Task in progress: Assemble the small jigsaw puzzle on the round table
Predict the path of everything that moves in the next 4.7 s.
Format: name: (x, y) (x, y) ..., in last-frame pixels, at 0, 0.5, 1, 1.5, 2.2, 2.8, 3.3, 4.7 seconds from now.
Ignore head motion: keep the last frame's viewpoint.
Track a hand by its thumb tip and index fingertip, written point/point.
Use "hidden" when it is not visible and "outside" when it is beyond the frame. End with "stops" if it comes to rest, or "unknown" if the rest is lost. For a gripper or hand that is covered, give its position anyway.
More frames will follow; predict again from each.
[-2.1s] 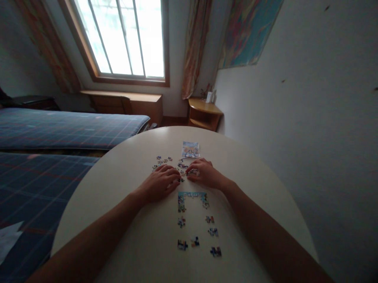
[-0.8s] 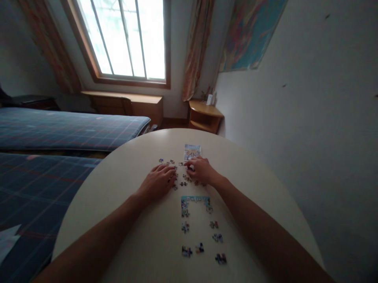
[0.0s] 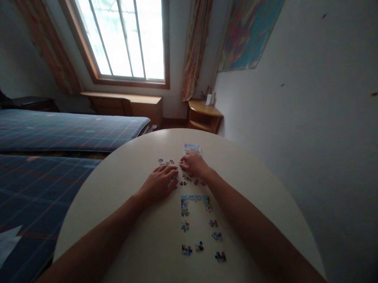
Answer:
dark blue and tan puzzle piece: (181, 163) (180, 164) (201, 213) (208, 248) (204, 254) (207, 255) stops
left hand: (176, 181)/(179, 174) (178, 188)/(182, 175) (185, 215)/(184, 214) (188, 277)/(196, 270) (189, 257)/(187, 264) (189, 258)/(187, 261) (192, 258)/(189, 257) (186, 204)/(191, 196)
right hand: (181, 164)/(181, 161) (180, 168)/(179, 165) (202, 210)/(199, 209) (209, 244)/(206, 245) (206, 259)/(200, 255) (212, 261)/(202, 256) (218, 271)/(207, 248) (195, 176)/(190, 170)

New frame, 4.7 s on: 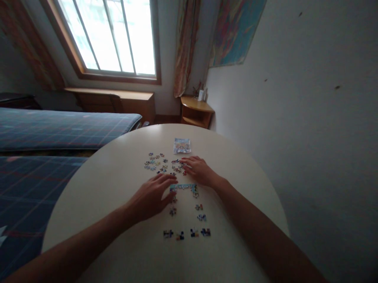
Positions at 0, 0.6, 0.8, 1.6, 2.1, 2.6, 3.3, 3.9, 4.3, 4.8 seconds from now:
pale blue and pink puzzle piece: hidden hidden hidden hidden (188, 167) (188, 166) (191, 163) (201, 209) (201, 208) (201, 212)
left hand: (174, 192)/(179, 184) (170, 169)/(173, 166) (172, 173)/(178, 171) (173, 175)/(179, 170) (177, 180)/(184, 173) (178, 182)/(186, 176) (190, 219)/(198, 212) (197, 254)/(203, 246) (196, 256)/(205, 247) (194, 245)/(202, 242)
right hand: (184, 167)/(179, 162) (193, 165)/(188, 161) (191, 166)/(186, 162) (190, 167)/(187, 160) (188, 168)/(185, 163) (189, 169)/(187, 166) (194, 166)/(190, 164) (202, 210)/(201, 208) (203, 210)/(200, 208) (203, 213)/(200, 211)

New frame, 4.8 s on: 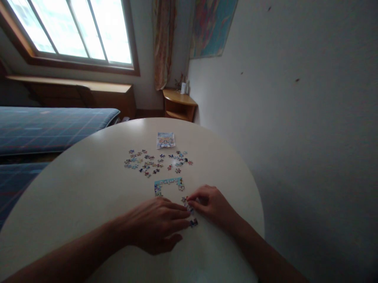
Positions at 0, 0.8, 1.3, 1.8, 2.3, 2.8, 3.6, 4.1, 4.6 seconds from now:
left hand: (181, 236)/(189, 231) (173, 220)/(187, 215) (173, 222)/(188, 217) (173, 222)/(189, 216) (170, 206)/(182, 202) (165, 192)/(174, 190) (164, 185)/(172, 183) (166, 177)/(172, 172) (169, 176)/(173, 166)
right hand: (189, 203)/(186, 202) (195, 217)/(192, 211) (194, 226)/(192, 210) (194, 172)/(192, 168) (189, 160)/(185, 158) (181, 166)/(180, 163) (180, 167)/(179, 165) (181, 166)/(180, 162) (184, 166)/(184, 161)

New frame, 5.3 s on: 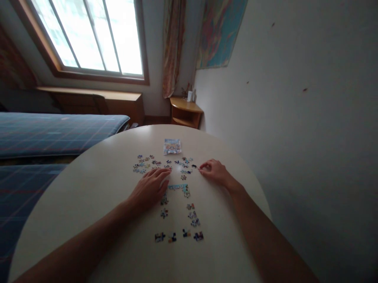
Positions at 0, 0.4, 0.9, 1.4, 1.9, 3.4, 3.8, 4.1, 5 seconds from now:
left hand: (167, 181)/(172, 174) (163, 177)/(168, 173) (162, 177)/(166, 172) (163, 178)/(166, 173) (170, 212)/(177, 180) unknown
right hand: (201, 170)/(200, 169) (201, 168)/(199, 168) (193, 164)/(189, 157) (192, 163)/(189, 159) (188, 162)/(189, 160) (189, 164)/(187, 160) (189, 162)/(188, 160) (184, 164)/(184, 162) (185, 165)/(186, 157)

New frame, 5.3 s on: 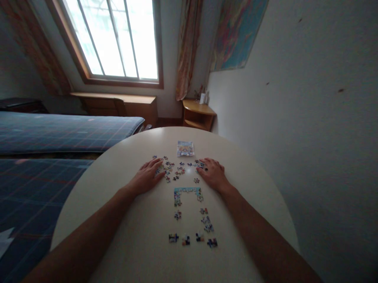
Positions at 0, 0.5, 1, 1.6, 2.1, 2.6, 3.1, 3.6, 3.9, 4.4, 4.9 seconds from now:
left hand: (163, 173)/(162, 162) (162, 172)/(162, 162) (159, 167)/(161, 161) (160, 168)/(161, 161) (154, 164)/(156, 158) (163, 168)/(167, 161) (161, 164)/(164, 163) (162, 165)/(163, 165) (163, 165)/(166, 164) (164, 166)/(167, 166) (166, 167)/(168, 166)
right hand: (198, 168)/(199, 160) (199, 167)/(199, 162) (201, 171)/(201, 163) (209, 174)/(204, 168) (208, 172)/(206, 163) (201, 174)/(199, 165) stops

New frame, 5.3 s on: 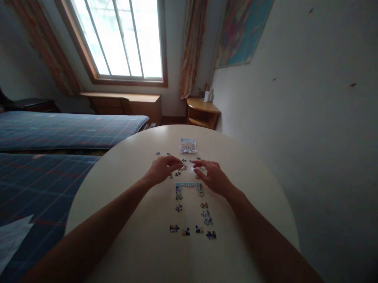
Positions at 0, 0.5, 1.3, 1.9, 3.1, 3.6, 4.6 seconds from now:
dark multicolored puzzle piece: (182, 165) (186, 171) (207, 191) (203, 200) stops
left hand: (181, 165)/(182, 165) (184, 171)/(186, 173) (201, 229)/(210, 220) (201, 233)/(207, 225) (200, 236)/(208, 224) (200, 237)/(209, 224) (198, 231)/(204, 224)
right hand: (195, 169)/(191, 163) (186, 177)/(183, 169) (208, 191)/(204, 191) (204, 198)/(202, 198) (206, 201)/(202, 199) (205, 201)/(202, 201) (206, 204)/(203, 198)

